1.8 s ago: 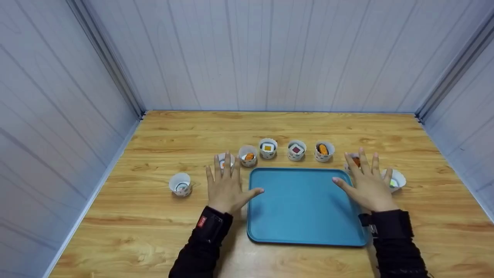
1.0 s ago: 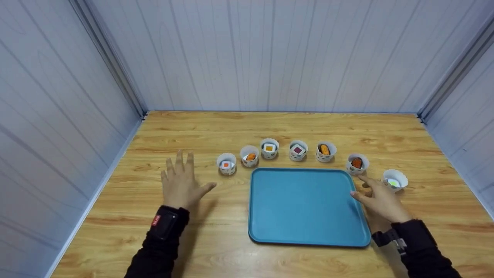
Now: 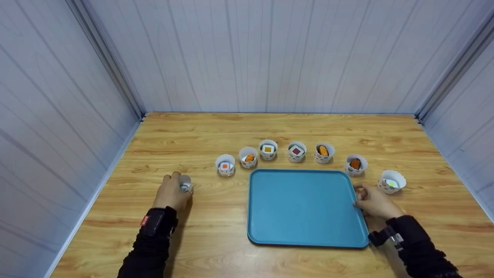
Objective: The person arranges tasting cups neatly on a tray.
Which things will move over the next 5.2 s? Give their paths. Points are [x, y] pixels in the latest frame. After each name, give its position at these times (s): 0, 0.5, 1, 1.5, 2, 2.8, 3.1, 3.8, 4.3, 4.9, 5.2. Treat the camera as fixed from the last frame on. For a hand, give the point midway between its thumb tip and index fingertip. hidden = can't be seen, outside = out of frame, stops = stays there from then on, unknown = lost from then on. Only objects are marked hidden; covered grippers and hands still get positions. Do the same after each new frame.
white paper cup with pale round sushi: [184, 185] [207, 176] [252, 177] [267, 177] stops
white paper cup with orange-centered square sushi: [225, 166] [225, 166] [225, 166] [225, 166] [225, 166] [225, 166] [227, 166] [229, 162] [267, 163] [294, 173] [295, 175]
left hand: [183, 181] [207, 174] [250, 175] [265, 173] [265, 172] [236, 155] [229, 160] [230, 158] [268, 160] [292, 170] [293, 173]

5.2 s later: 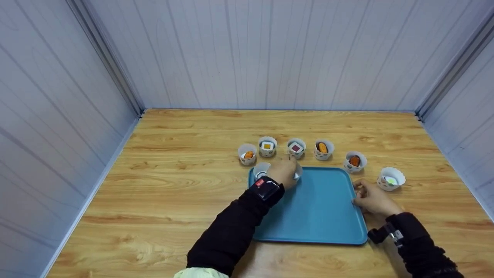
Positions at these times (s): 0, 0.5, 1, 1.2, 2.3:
left hand: [292, 170] [292, 165] [266, 144] [252, 142] [247, 150]

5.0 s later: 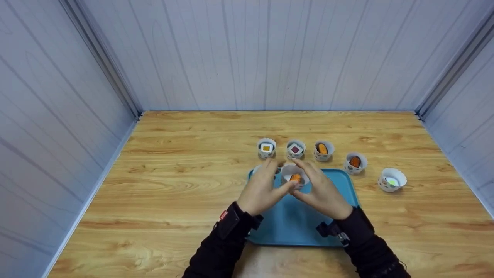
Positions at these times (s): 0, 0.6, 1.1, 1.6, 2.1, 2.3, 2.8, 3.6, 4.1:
white paper cup with small orange salmon sushi: [294, 178] [319, 169] [314, 176] [314, 176] [313, 177] [313, 177] hidden hidden hidden
left hand: [287, 169] [246, 173] [246, 184] stops
right hand: [289, 173] [312, 165] [310, 172] [307, 168] [282, 139] [271, 132] [258, 137] [259, 148] [264, 145]

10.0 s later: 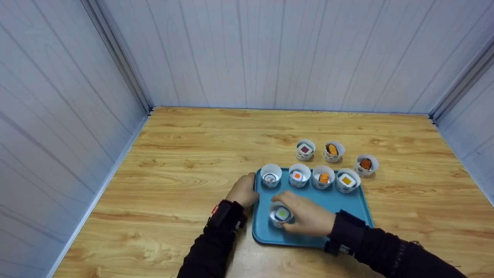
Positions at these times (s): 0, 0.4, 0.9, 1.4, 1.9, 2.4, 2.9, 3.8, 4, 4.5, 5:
white paper cup with green-centered square sushi: [282, 214] [274, 221] stops
white paper cup with dark red roe sushi: [367, 165] [367, 165] [367, 165] [367, 165] [367, 165] [366, 164] [368, 165] [344, 160] [326, 176] [304, 213] [302, 220]
right hand: [273, 211] [267, 218] [265, 220] [314, 164] [359, 152] [360, 155] [361, 159] [335, 159] [317, 175] [295, 212] [293, 219]

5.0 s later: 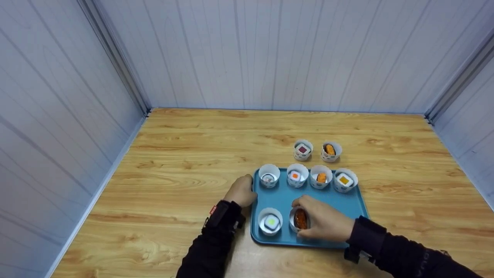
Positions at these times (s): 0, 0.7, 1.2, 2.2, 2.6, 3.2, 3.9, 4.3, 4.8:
white paper cup with orange roe sushi: [331, 151] [331, 151] [331, 151] [331, 152] [336, 154] [338, 147] [333, 198] [330, 216] [330, 216]
right hand: [291, 219] [322, 168] [338, 136] [326, 150] [331, 152] [333, 148] [326, 199] [324, 216] [321, 213]

